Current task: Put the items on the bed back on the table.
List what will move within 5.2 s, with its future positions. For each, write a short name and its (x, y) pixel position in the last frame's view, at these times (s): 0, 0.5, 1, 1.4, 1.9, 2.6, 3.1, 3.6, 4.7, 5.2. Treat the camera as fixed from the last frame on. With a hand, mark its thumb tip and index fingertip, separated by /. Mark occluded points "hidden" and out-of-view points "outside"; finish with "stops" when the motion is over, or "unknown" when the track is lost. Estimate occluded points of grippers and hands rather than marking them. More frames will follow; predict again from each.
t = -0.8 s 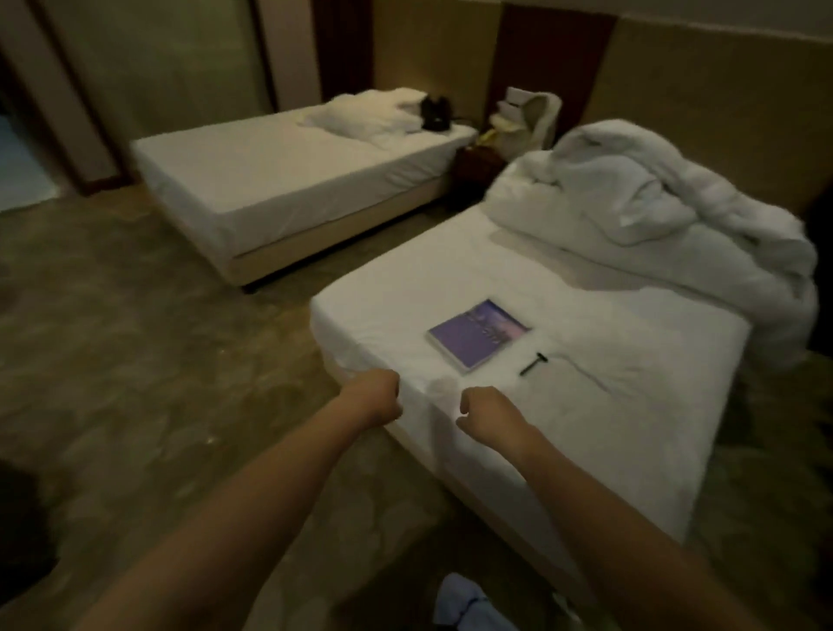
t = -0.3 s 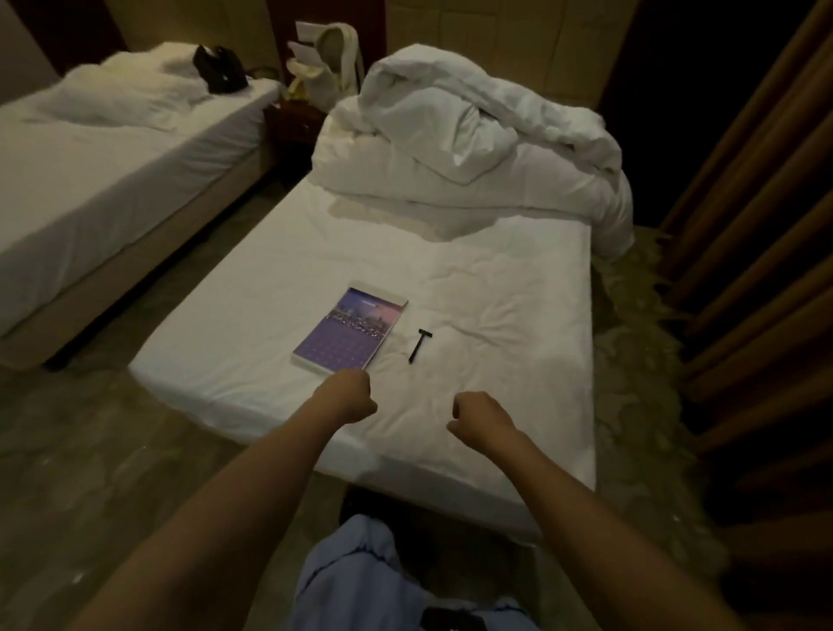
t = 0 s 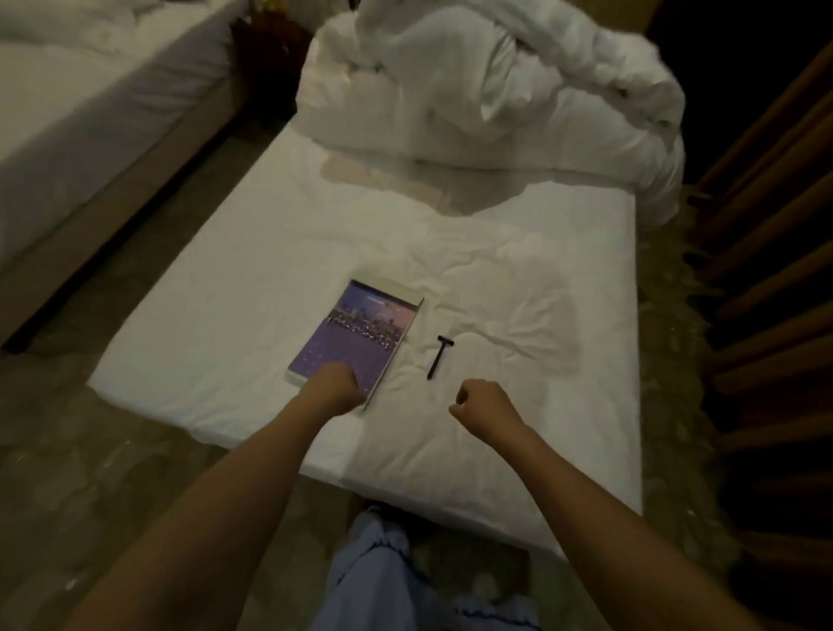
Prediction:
purple cityscape desk calendar: (358, 340) (363, 332) (365, 347) (392, 298) (644, 442) hidden hidden hidden hidden hidden
black disposable razor: (439, 355) (440, 346) (434, 355) (471, 341) (759, 597) hidden hidden hidden hidden hidden
left hand: (361, 394)/(353, 399) (334, 339)/(312, 332) (345, 348)/(309, 346) (371, 287)/(350, 296) (625, 411)/(585, 402) unknown
right hand: (455, 403)/(460, 404) (424, 350)/(440, 349) (431, 361)/(431, 361) (462, 350)/(464, 347) (729, 602)/(716, 597) unknown

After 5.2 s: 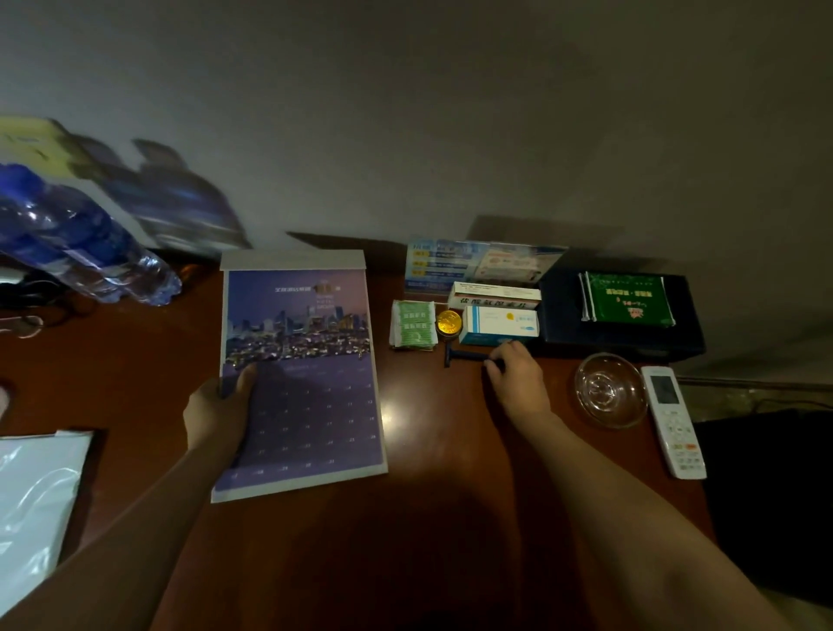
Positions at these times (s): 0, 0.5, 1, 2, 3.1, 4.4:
purple cityscape desk calendar: (298, 371) (329, 368) (305, 401) (320, 453) (289, 357) (332, 266)
left hand: (250, 368)/(237, 403) (272, 364)/(263, 395) (241, 413)/(230, 436) (256, 508)/(251, 474) (224, 423)/(224, 415) (258, 340)/(260, 325)
right hand: (489, 358)/(490, 357) (415, 368)/(410, 364) (395, 417)/(380, 404) (372, 502)/(376, 475) (347, 407)/(349, 398) (372, 339)/(370, 338)

